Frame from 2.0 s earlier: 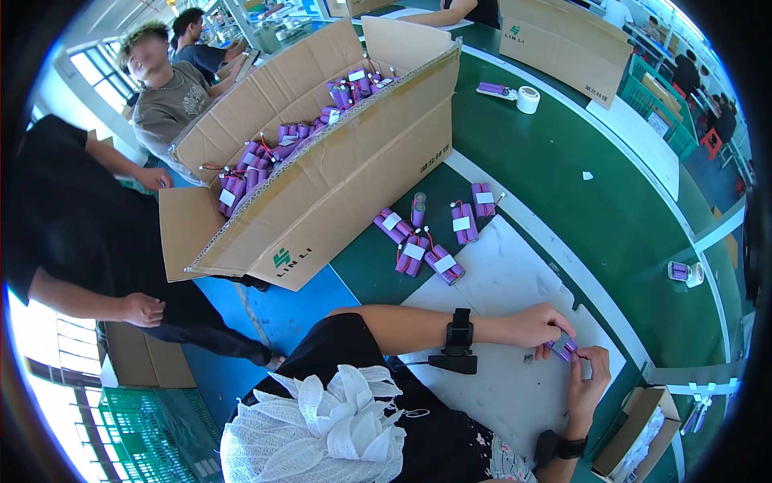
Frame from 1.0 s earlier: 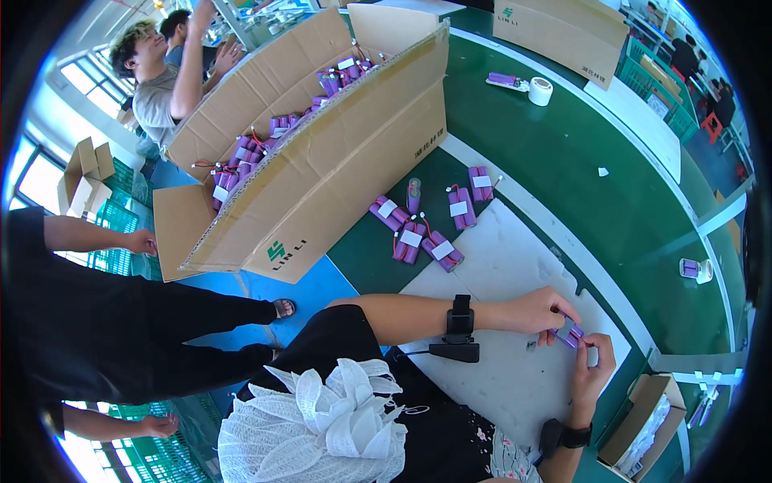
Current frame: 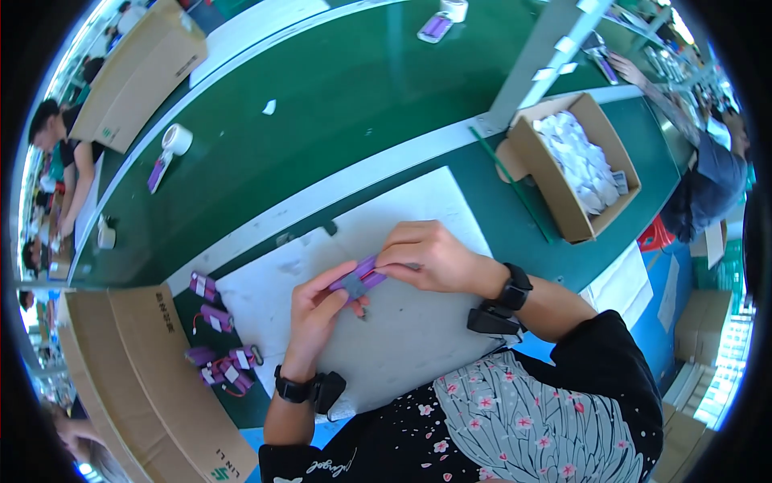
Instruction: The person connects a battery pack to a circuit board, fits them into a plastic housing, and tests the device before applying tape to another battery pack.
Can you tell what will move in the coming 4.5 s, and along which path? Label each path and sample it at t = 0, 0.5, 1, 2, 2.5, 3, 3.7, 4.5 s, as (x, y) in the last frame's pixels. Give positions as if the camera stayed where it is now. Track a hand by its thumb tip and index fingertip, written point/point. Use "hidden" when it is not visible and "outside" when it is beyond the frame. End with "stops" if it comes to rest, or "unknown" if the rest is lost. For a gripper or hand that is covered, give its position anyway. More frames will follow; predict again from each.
purple battery pack: (358, 280) (353, 280) (370, 269) (382, 248) (382, 246) (380, 248) (383, 248) (378, 257)
left hand: (345, 292)/(356, 262) (343, 290)/(354, 260) (358, 283)/(369, 251) (370, 271)/(376, 236) (367, 271)/(374, 235) (365, 272)/(373, 238) (365, 270)/(374, 243) (363, 271)/(373, 248)
right hand: (387, 270)/(385, 262) (381, 274)/(378, 266) (397, 249)/(398, 243) (406, 227)/(409, 224) (407, 225)/(411, 221) (407, 230)/(412, 224) (408, 233)/(411, 227) (403, 246)/(402, 241)

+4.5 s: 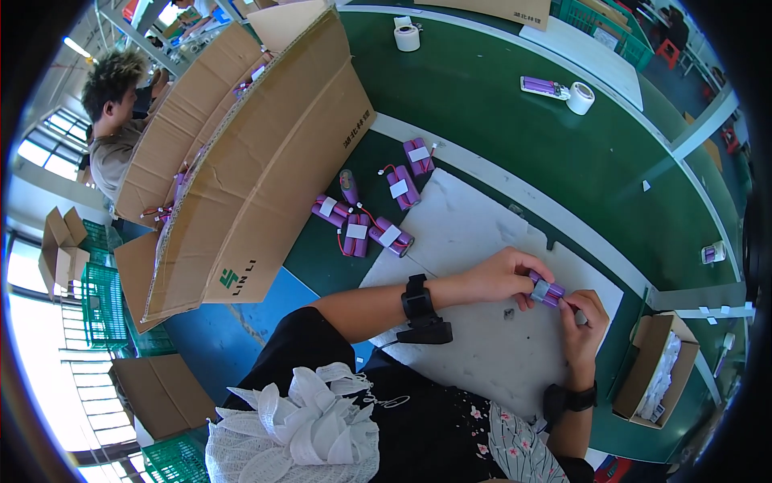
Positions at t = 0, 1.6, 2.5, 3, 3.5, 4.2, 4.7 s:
purple battery pack: (545, 291) (536, 279) (535, 280) (535, 285) (538, 282) (540, 276) (554, 274)
left hand: (531, 287)/(550, 282) (523, 276)/(544, 270) (524, 273)/(542, 269) (523, 279)/(544, 276) (527, 281)/(545, 273) (523, 275)/(539, 262) (544, 274)/(554, 256)
right hand: (561, 302)/(567, 299) (562, 299)/(564, 292) (562, 298)/(568, 294) (558, 303)/(562, 297) (562, 298)/(567, 294) (564, 289)/(569, 289) (580, 252)/(557, 251)

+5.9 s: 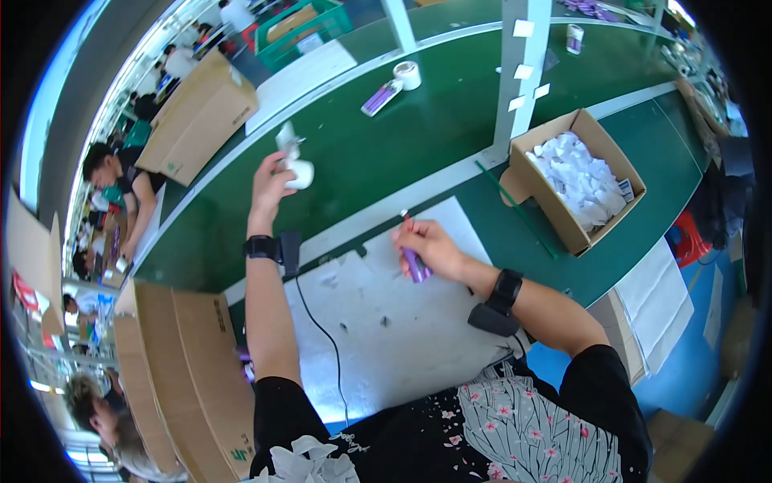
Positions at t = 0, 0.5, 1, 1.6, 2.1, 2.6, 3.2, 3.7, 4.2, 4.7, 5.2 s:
purple battery pack: (415, 262) (465, 265) (432, 277) (428, 292) (426, 297) (427, 299) (428, 295) (428, 292) stops
white handheld fan housing: (294, 162) (413, 270) (392, 269) (387, 270) (385, 270) (384, 272) (378, 274) stops
small green circuit board: hidden (400, 285) (386, 290) (387, 295) (389, 288) (392, 292) (383, 294) (377, 294) (379, 292) (383, 287) (386, 285)
left hand: (293, 175)/(286, 155) (367, 269)/(387, 257) (392, 298)/(388, 284) (388, 305)/(390, 286) (390, 305)/(394, 292) (391, 304)/(396, 282) (400, 305)/(393, 297) (387, 293)/(389, 290) (388, 294)/(390, 291) (387, 302)/(387, 277) (388, 302)/(385, 279)
right hand: (393, 229)/(393, 246) (412, 263)/(405, 253) (415, 285)/(411, 271) (411, 294)/(405, 288) stops

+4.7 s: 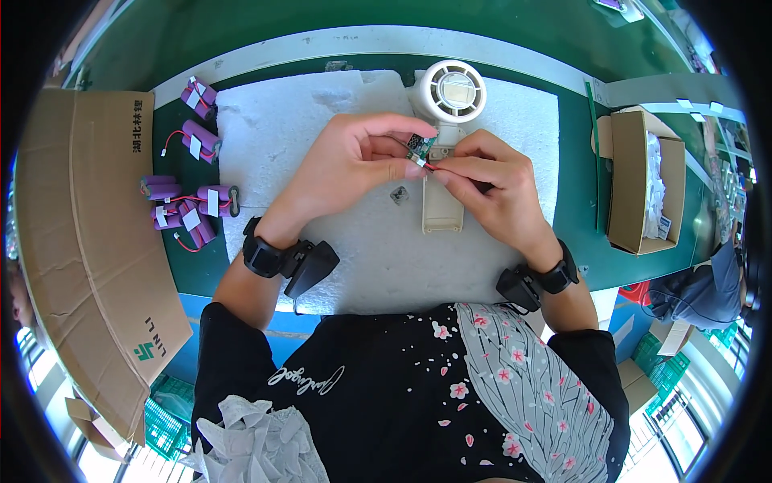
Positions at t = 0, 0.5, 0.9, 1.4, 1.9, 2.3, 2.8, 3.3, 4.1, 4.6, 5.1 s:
purple battery pack: (481, 186) (481, 182) (483, 185) (484, 176) (487, 169) (484, 170) (491, 172) (493, 181) (496, 166) (490, 206) (507, 172)
white handheld fan housing: (449, 138) (449, 138) (449, 138) (449, 138) (444, 131) (440, 134) (441, 134) (440, 131) (443, 138) (436, 128) (432, 129)
small green circuit board: (421, 149) (425, 147) (428, 145) (431, 149) (446, 146) (449, 150) (445, 152) (445, 156) (449, 158) (445, 140) (436, 143)
left hand: (418, 173)/(432, 137) (418, 172)/(428, 137) (416, 171)/(428, 138) (416, 169)/(441, 133) (413, 161)/(436, 135) (414, 161)/(437, 142) (425, 173)/(441, 142) (430, 175)/(448, 137) (431, 157)/(450, 143) (422, 151)/(447, 135) (418, 159)/(445, 135)
right hand: (444, 178)/(439, 166) (446, 175)/(442, 165) (449, 173)/(445, 163) (447, 173)/(447, 149) (447, 165)/(456, 132) (448, 166)/(450, 130) (452, 163)/(457, 141) (459, 167)/(459, 147) (462, 156)/(471, 143) (492, 230)/(466, 175) (558, 181)/(470, 140)

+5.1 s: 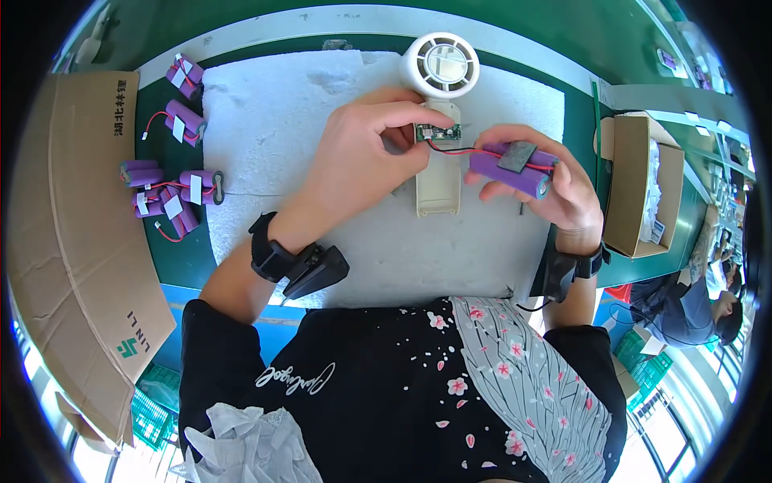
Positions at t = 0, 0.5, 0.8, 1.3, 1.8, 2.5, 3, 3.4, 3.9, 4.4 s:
purple battery pack: (514, 168) (516, 174) (456, 211) (442, 189) (444, 182) (437, 177) (438, 174) (440, 185) (458, 32) outside
white handheld fan housing: (439, 117) (442, 117) (441, 117) (441, 116) (441, 116) (442, 116) (442, 111) (445, 116) outside outside
purple battery pack: (185, 76) (185, 76) (185, 76) (185, 76) (185, 76) (185, 76) (185, 76) (185, 76) (185, 76) (262, 63)
left hand: (417, 147)/(448, 124) (428, 151)/(452, 125) (427, 152)/(450, 126) (427, 146)/(450, 127) (429, 148)/(454, 129) (429, 168)/(453, 125) (431, 172)/(448, 125) (432, 169)/(448, 124) (394, 84)/(387, 28) (208, 38)/(199, 41)
right hand: (571, 184)/(474, 131) (549, 218)/(490, 118) (463, 258)/(455, 151) (449, 225)/(446, 162) (459, 220)/(455, 179) (451, 212)/(474, 197) (442, 205)/(452, 138) (446, 212)/(444, 153) (462, 84)/(471, 37) (424, 79)/(429, 47)

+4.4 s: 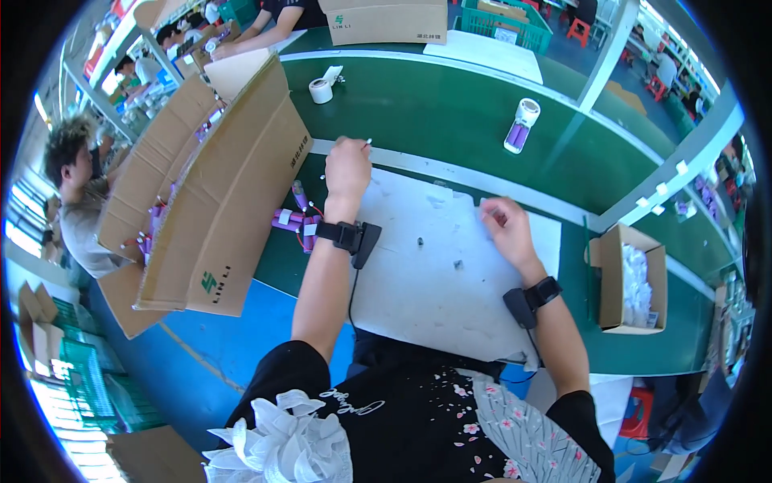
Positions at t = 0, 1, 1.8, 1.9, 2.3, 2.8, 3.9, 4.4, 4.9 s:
purple battery pack: (395, 181) (473, 216) (518, 220) (516, 226) (509, 243) (504, 267) (519, 269) (513, 274) (510, 276)
white handheld fan housing: (326, 85) (330, 88) (501, 236) (499, 235) (499, 232) (499, 233) (493, 240) stops
small green circuit board: hidden hidden (485, 256) (479, 248) (475, 242) (477, 254) (471, 248) (472, 250) (477, 244)
left hand: (372, 151)/(365, 150) (336, 102)/(319, 84) (461, 214)/(489, 203) (473, 210)/(491, 197) (473, 254)/(479, 236) (474, 262)/(483, 251) (480, 259)/(481, 251) (473, 264)/(481, 249) (471, 260)/(481, 240)
right hand: (479, 217)/(484, 197) (466, 217)/(480, 217) (505, 233)/(499, 220) (497, 241)/(500, 225) (493, 250)/(507, 240) (490, 267)/(498, 257) (497, 260)/(502, 252) (489, 267)/(488, 257) (488, 269)/(486, 258)

